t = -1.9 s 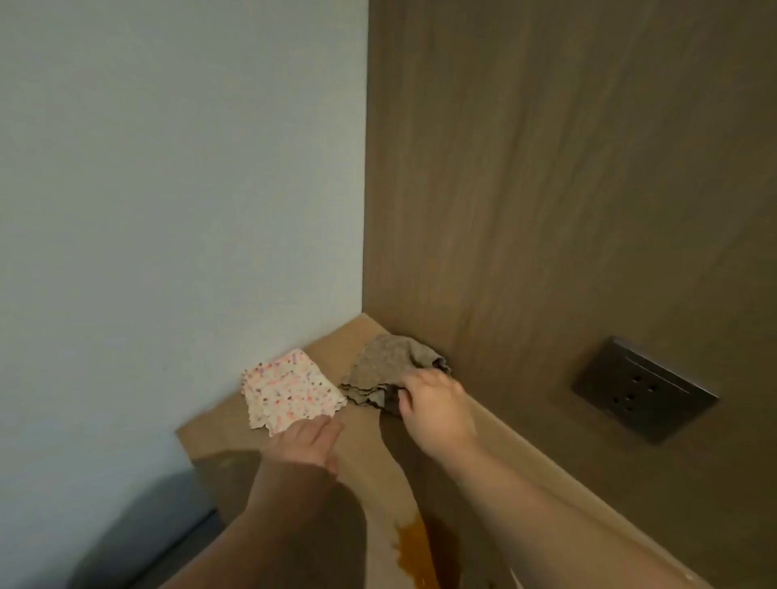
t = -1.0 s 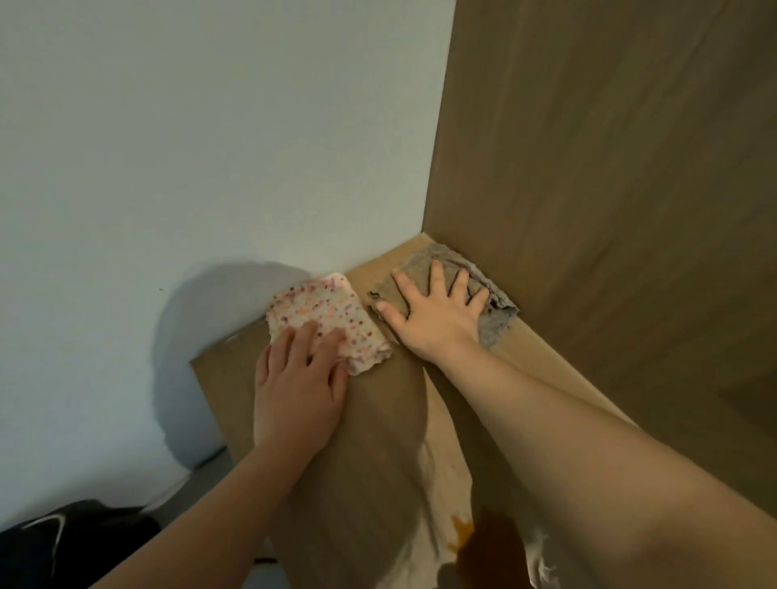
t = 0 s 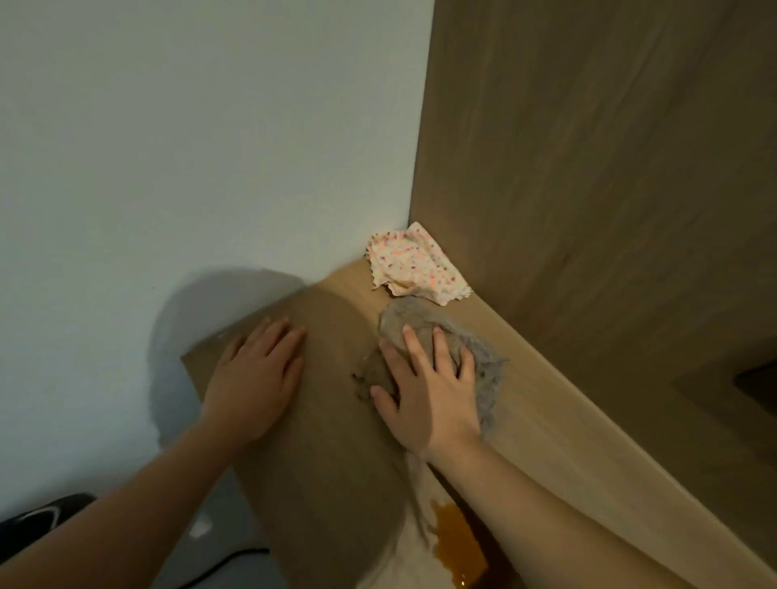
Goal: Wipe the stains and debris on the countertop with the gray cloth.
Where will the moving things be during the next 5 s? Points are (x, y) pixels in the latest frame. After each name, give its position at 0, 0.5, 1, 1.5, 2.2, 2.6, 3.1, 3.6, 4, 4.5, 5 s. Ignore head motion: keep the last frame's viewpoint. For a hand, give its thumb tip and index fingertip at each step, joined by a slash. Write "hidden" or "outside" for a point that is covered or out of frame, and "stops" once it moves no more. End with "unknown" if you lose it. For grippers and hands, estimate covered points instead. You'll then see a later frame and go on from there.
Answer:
gray cloth: (432, 364) (320, 358) (324, 459) (430, 539) (515, 503) (478, 343) (465, 562) (394, 445) (319, 372) outside outside
left hand: (300, 358)/(298, 339) (242, 407)/(244, 361) (243, 412)/(245, 377) (332, 492)/(327, 454) (392, 467)/(384, 418) (391, 465)/(386, 416) (382, 520)/(369, 478) (307, 494)/(294, 440) (245, 454)/(256, 396) outside/(368, 532) (439, 579)/(441, 505)
right hand: (369, 377)/(377, 328) (248, 365)/(265, 322) (253, 500)/(261, 447) (356, 581)/(358, 500) (441, 504)/(457, 439) (425, 356)/(431, 317) outside/(409, 537) (324, 459)/(342, 398) (253, 400)/(265, 352) outside outside

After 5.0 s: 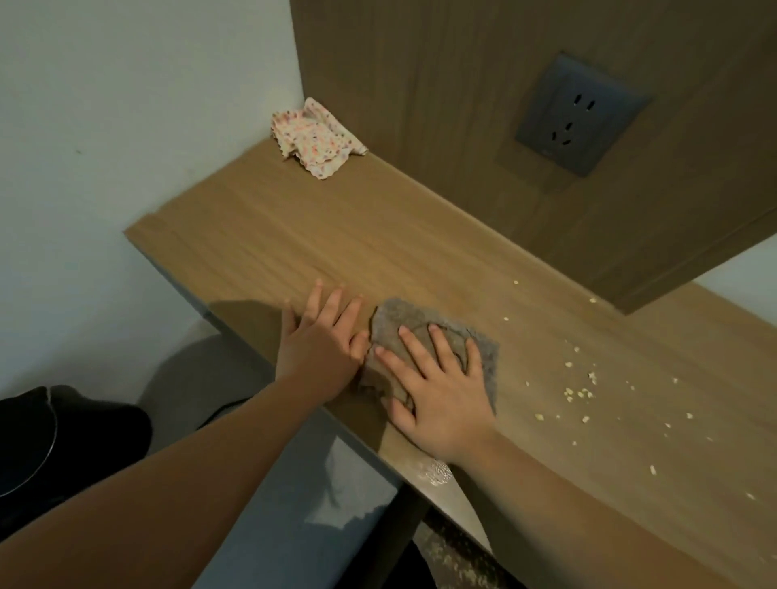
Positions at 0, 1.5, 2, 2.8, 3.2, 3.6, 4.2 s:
gray cloth: (430, 358) (531, 442) (508, 460) (684, 547) (672, 442) (641, 390) (583, 320)
left hand: (362, 324)/(359, 288) (437, 395)/(426, 361) (438, 384)/(444, 341) (503, 437)/(486, 381) (522, 395)/(517, 339) (517, 376)/(503, 338) (511, 352)/(497, 326)
right hand: (384, 396)/(381, 352) (473, 466)/(480, 416) (453, 484)/(455, 430) (615, 534)/(633, 474) (621, 423)/(644, 387) (591, 381)/(603, 346) (539, 329)/(542, 291)

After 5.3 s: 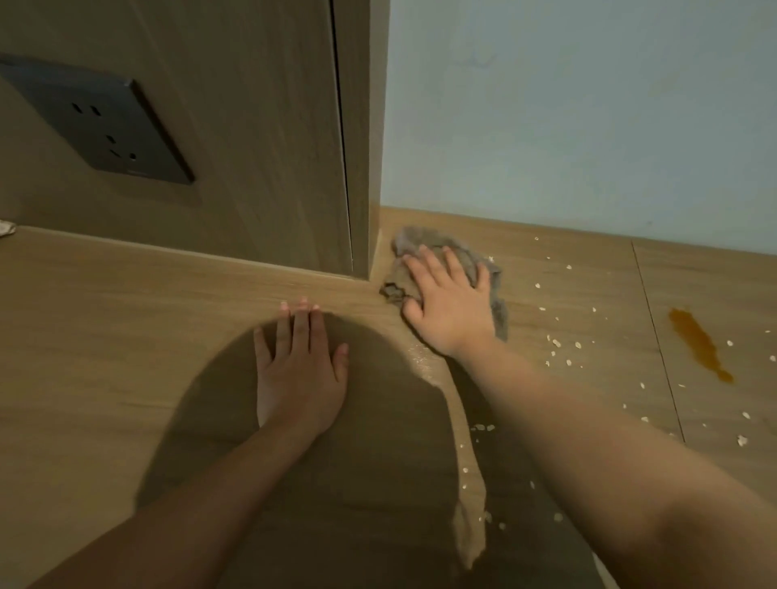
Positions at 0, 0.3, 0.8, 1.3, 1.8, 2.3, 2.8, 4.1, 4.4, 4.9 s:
gray cloth: (444, 281) (443, 284) (503, 296) (579, 255) (582, 263) (632, 296) (594, 327) (474, 445) (478, 573) outside
left hand: (342, 337)/(311, 298) (353, 345)/(338, 299) (380, 336)/(365, 293) (412, 332)/(397, 297) (413, 331)/(399, 292) (423, 336)/(400, 291) (440, 382)/(415, 329) (379, 463)/(376, 396) (387, 518)/(380, 432) (423, 545)/(398, 462)
right hand: (406, 292)/(408, 252) (402, 290)/(404, 251) (473, 301)/(471, 272) (550, 253)/(548, 229) (563, 257)/(562, 236) (618, 291)/(613, 267) (577, 331)/(565, 299) (488, 462)/(442, 429) outside/(445, 578) outside

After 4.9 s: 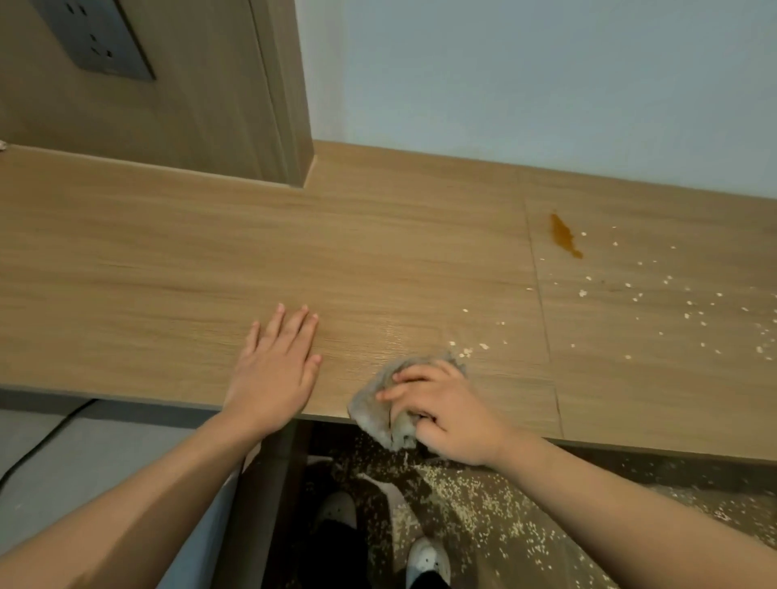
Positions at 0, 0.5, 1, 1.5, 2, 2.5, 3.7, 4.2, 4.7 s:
gray cloth: (402, 400) (527, 301) (480, 302) (456, 338) (480, 376) (551, 394) (631, 338) (599, 299) (582, 278)
left hand: (325, 345)/(313, 302) (390, 339)/(372, 298) (389, 335)/(373, 295) (379, 335)/(374, 298) (393, 351)/(376, 307) (479, 370)/(471, 327) (497, 331)/(478, 298) (462, 265)/(452, 233) (461, 262)/(451, 234)
right hand: (410, 413)/(381, 418) (506, 282)/(516, 261) (468, 289)/(453, 263) (439, 332)/(418, 304) (456, 393)/(440, 366) (518, 396)/(514, 369) (600, 325)/(610, 292) (566, 283)/(581, 257) (543, 271)/(552, 241)

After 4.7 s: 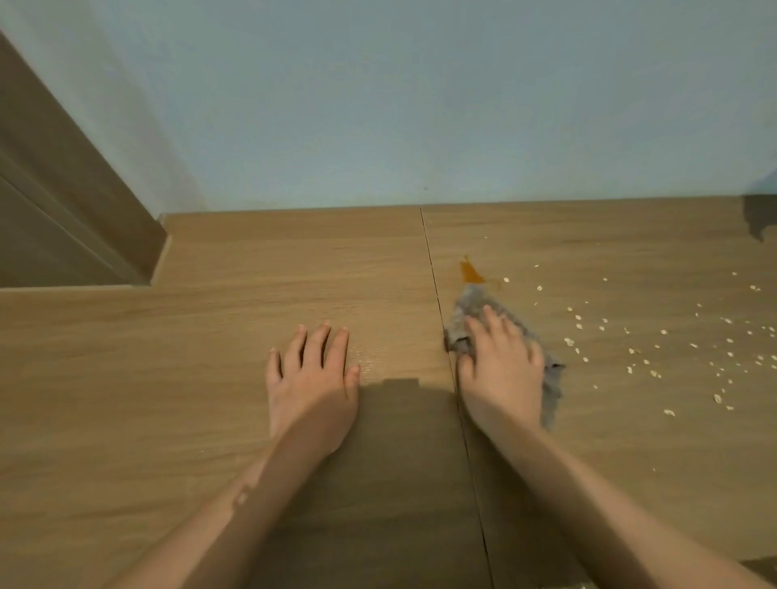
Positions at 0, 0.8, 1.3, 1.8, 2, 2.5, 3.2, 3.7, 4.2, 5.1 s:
gray cloth: (503, 347) (495, 271) (463, 230) (482, 234) (473, 266) (464, 313) (531, 424) (607, 387) (558, 360) (547, 319)
left hand: (353, 354)/(340, 315) (366, 311)/(357, 275) (367, 312)/(355, 275) (370, 313)/(355, 285) (367, 314)/(355, 278) (369, 326)/(354, 290) (432, 407)/(416, 357) (491, 408)/(459, 365) (508, 387)/(469, 342) (485, 332)/(464, 296)
right hand: (456, 345)/(463, 304) (475, 273)/(466, 242) (441, 237)/(431, 213) (463, 238)/(454, 213) (446, 271)/(433, 247) (438, 325)/(420, 291) (512, 451)/(488, 405) (589, 413)/(562, 368) (540, 379)/(514, 339) (527, 334)/(506, 293)

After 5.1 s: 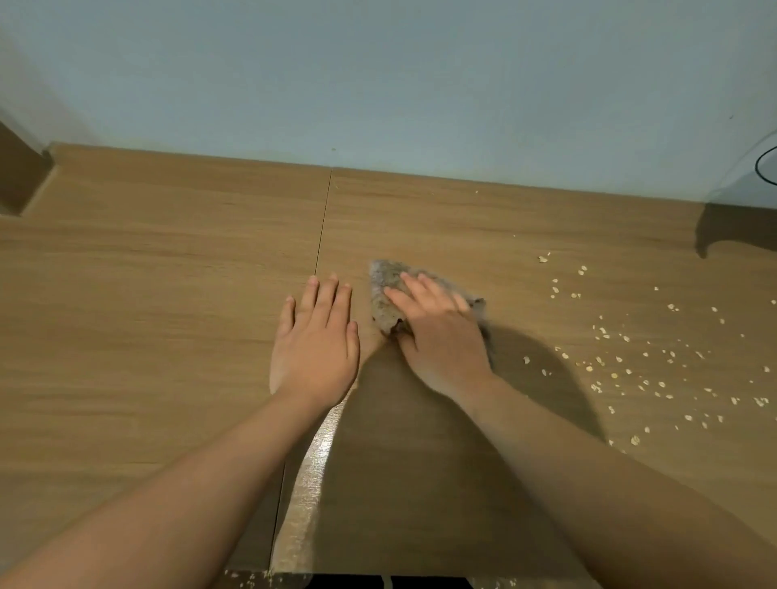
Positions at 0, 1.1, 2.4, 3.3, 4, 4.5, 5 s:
gray cloth: (425, 308) (500, 268) (569, 310) (573, 421) (549, 413) (548, 451) (558, 515)
left hand: (350, 313)/(343, 272) (355, 318)/(346, 275) (462, 283)/(436, 249) (474, 406)/(459, 365) (497, 440)/(476, 372) (496, 498)/(462, 420) (509, 557)/(471, 462)
right hand: (401, 322)/(387, 274) (472, 270)/(466, 246) (568, 325)/(536, 312) (579, 456)/(533, 419) (546, 412)/(515, 363) (528, 462)/(487, 427) (544, 518)/(497, 493)

